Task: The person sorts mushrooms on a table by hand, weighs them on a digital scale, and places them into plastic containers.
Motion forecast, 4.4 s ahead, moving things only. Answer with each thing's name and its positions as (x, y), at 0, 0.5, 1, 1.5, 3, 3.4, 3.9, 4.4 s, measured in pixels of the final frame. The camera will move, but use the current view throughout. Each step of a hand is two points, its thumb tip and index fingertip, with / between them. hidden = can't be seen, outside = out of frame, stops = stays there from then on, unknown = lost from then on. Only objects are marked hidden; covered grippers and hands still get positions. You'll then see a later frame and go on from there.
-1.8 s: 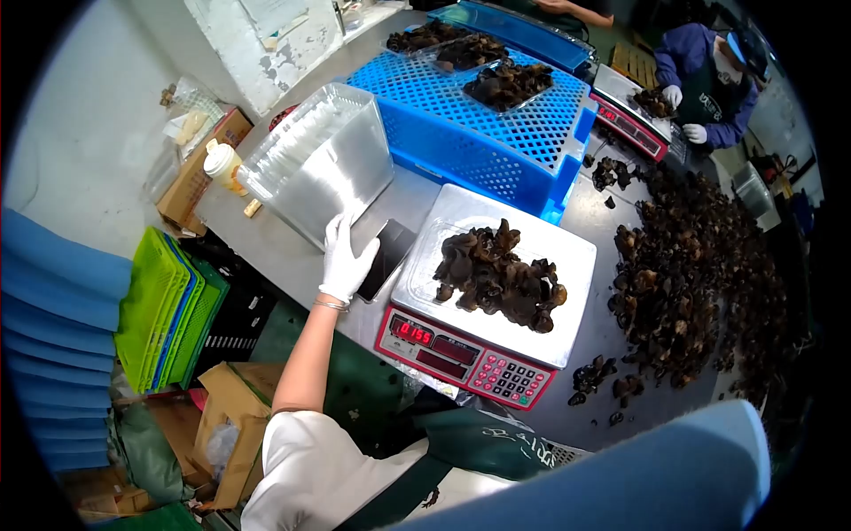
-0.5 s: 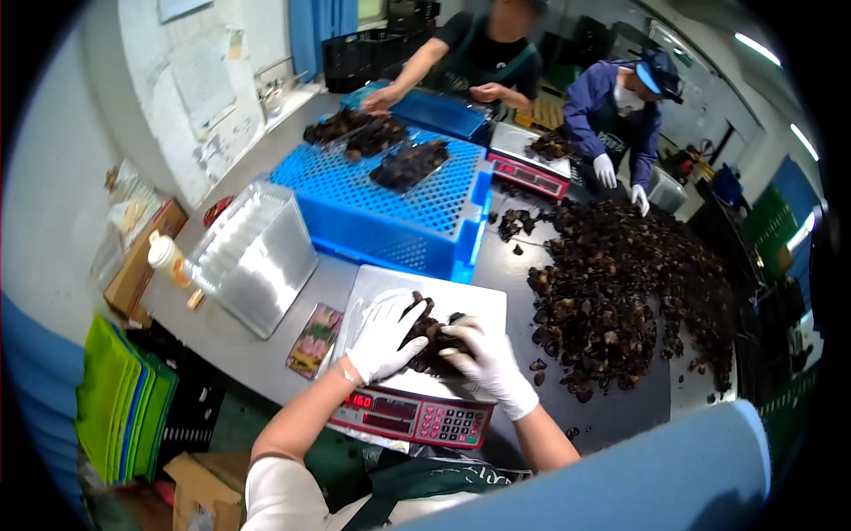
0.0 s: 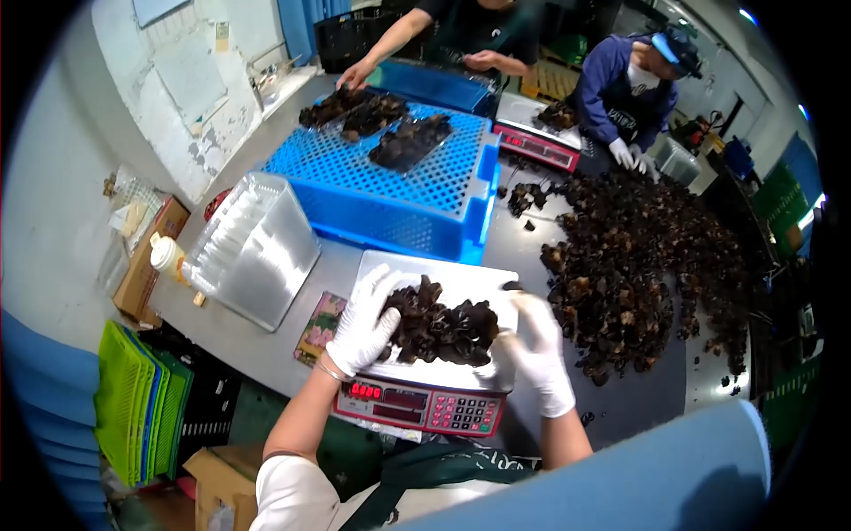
clear plastic tray of mushrooms: (437, 327) (437, 327) (437, 327) (437, 327) (433, 323) (450, 248) (449, 182) (445, 157)
left hand: (400, 313)/(398, 277) (348, 298)/(347, 269) (407, 304)/(418, 276) (340, 298)/(337, 272) (362, 334)/(357, 310) (380, 268)/(376, 247) (416, 217)/(396, 206) (410, 197)/(391, 177)
right hand: (504, 336)/(510, 301) (560, 355)/(564, 339) (456, 344)/(446, 332) (551, 342)/(553, 323) (499, 352)/(501, 333) (524, 262)/(519, 245) (508, 216)/(504, 208) (534, 298)/(525, 289)

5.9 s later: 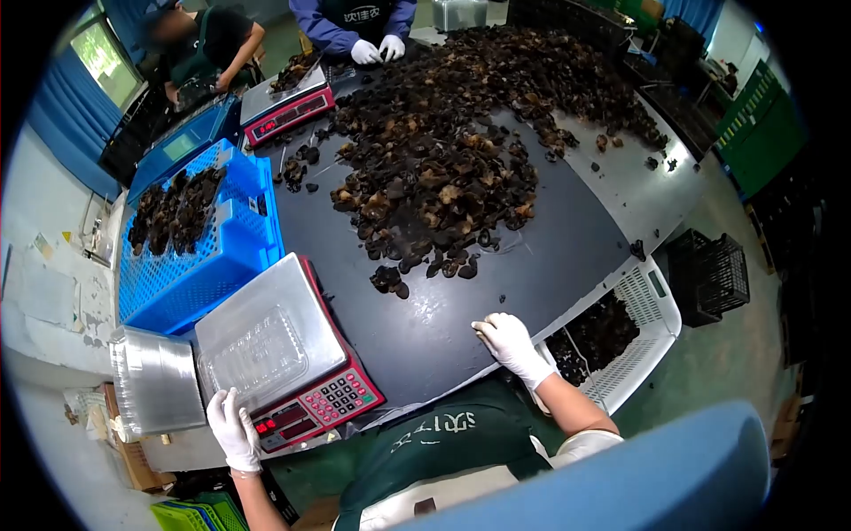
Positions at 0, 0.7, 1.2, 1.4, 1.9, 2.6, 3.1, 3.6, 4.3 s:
handful of dark wood ear mushrooms: hidden hidden (468, 234) (472, 257) (455, 289) (460, 297) (468, 310) (484, 318) (472, 314)
left hand: (240, 409)/(231, 393) (562, 341)/(572, 311) (463, 254)/(461, 235) (463, 287)/(464, 271) (456, 317)/(459, 300) (440, 302)/(440, 287) (466, 347)/(471, 334) (471, 355)/(423, 312) (493, 357)/(496, 331)
right hand: (479, 335)/(476, 326) (601, 244)/(602, 222) (502, 216)/(499, 197) (505, 275)/(500, 261) (493, 314)/(474, 295) (478, 280)/(467, 260) (502, 339)/(484, 321) (522, 334)/(511, 276) (487, 291)/(481, 283)

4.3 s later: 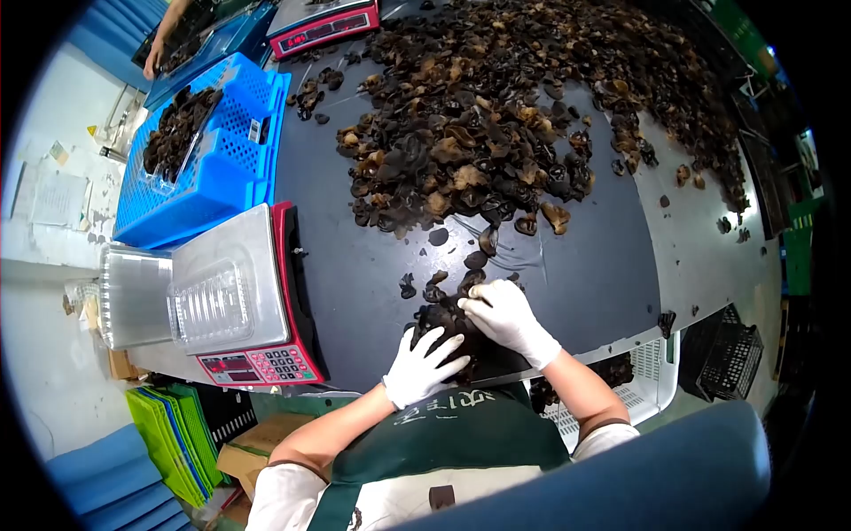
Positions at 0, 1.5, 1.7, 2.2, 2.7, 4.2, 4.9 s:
handful of dark wood ear mushrooms: (448, 325) (219, 304) (188, 313) (210, 303) (210, 303) hidden hidden
left hand: (450, 383)/(464, 359) (206, 326)/(179, 292) (204, 328)/(168, 289) (202, 341)/(157, 292) (324, 385)/(312, 349) (508, 328)/(515, 313) (504, 322)/(506, 316)
right hand: (470, 313)/(465, 303) (207, 299)/(208, 299) (181, 319)/(177, 308) (263, 302)/(252, 270) (428, 320)/(428, 296) (533, 315)/(539, 307) (554, 241)/(550, 224)

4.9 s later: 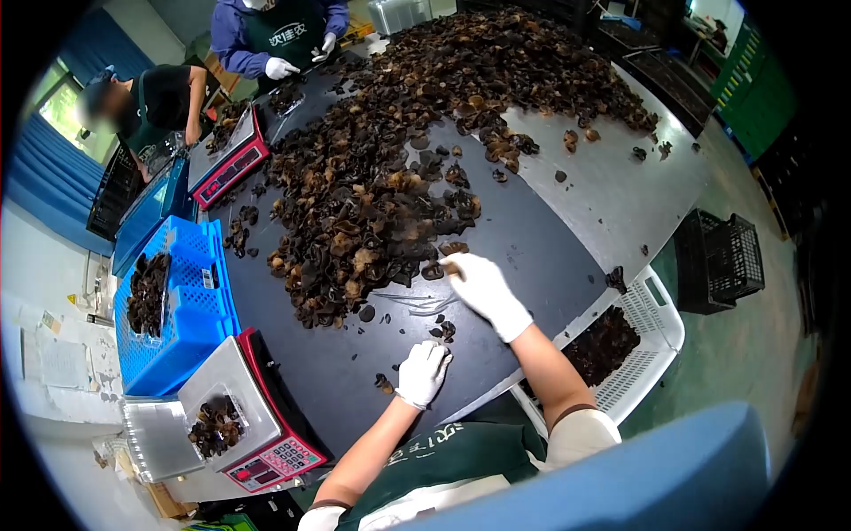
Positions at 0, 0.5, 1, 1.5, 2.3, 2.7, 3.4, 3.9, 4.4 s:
brown wood ear mushroom piece: (453, 248) (481, 264) (509, 306) (512, 310) hidden hidden hidden hidden hidden
left hand: (448, 358)/(444, 353) (443, 374)/(435, 373) (457, 327)/(449, 305) (412, 295)/(404, 288) (194, 446)/(188, 439) (191, 433)/(190, 426) (174, 439)/(167, 424) (228, 442)/(194, 414) (223, 450)/(185, 417)
right hand: (453, 274)/(444, 262) (478, 282)/(476, 273) (501, 327)/(512, 319) (511, 322)/(516, 314) (396, 320)/(387, 307) (203, 445)/(189, 438) (212, 393)/(205, 381) (229, 442)/(211, 424) (301, 327)/(292, 313)

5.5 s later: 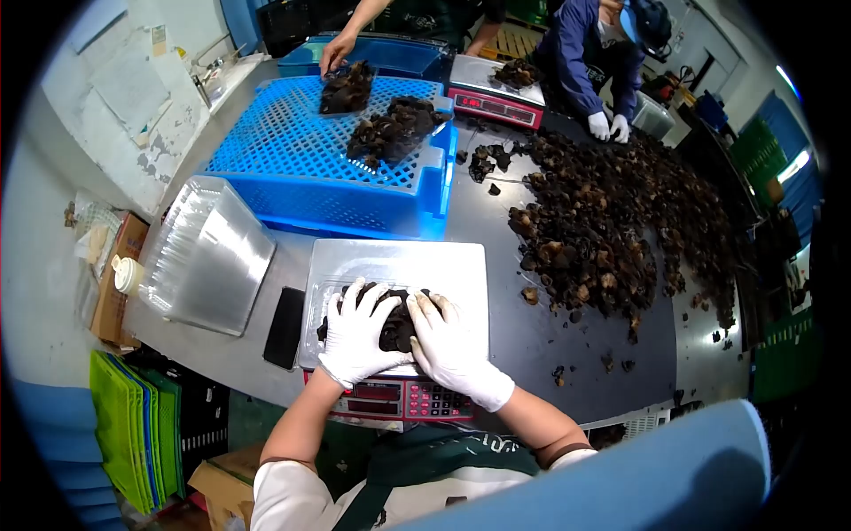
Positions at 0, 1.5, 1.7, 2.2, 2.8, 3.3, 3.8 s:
right hand: (416, 339)/(415, 300) (441, 334)/(435, 321) (439, 329)/(433, 314) (477, 346)/(475, 337) (452, 319)/(447, 307) (555, 298)/(552, 295) (598, 322)/(596, 322)

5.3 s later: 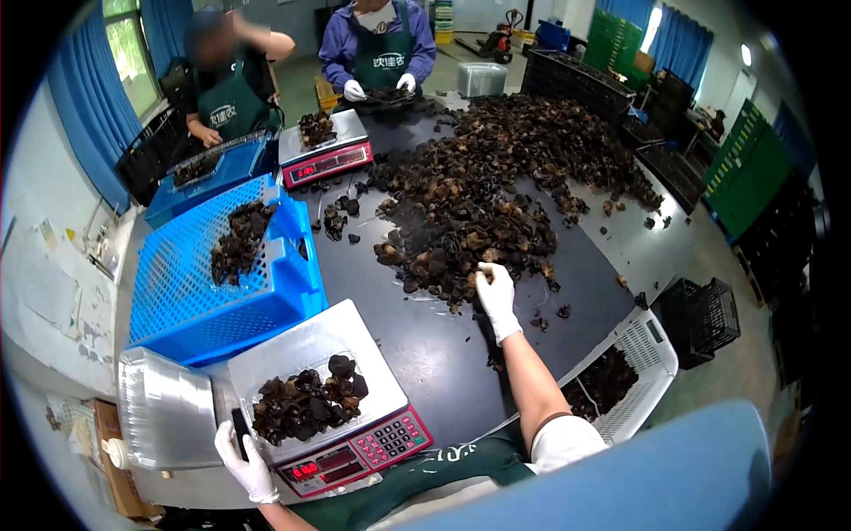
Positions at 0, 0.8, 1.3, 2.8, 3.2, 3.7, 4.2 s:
clear plastic tray of mushrooms: (307, 401) (307, 401) (307, 401) (256, 245) (215, 238) stops
left hand: (244, 439)/(229, 423) (261, 441)/(242, 426) (253, 444)/(232, 428) (233, 294)/(221, 286) (172, 350)/(152, 329) (151, 408)/(150, 408) (138, 402)/(135, 398)
right hand: (477, 274)/(483, 264) (328, 394)/(313, 378) (404, 378)/(396, 359) (291, 202)/(291, 204) (270, 226)/(269, 214) (432, 285)/(423, 279) (538, 334)/(531, 328)

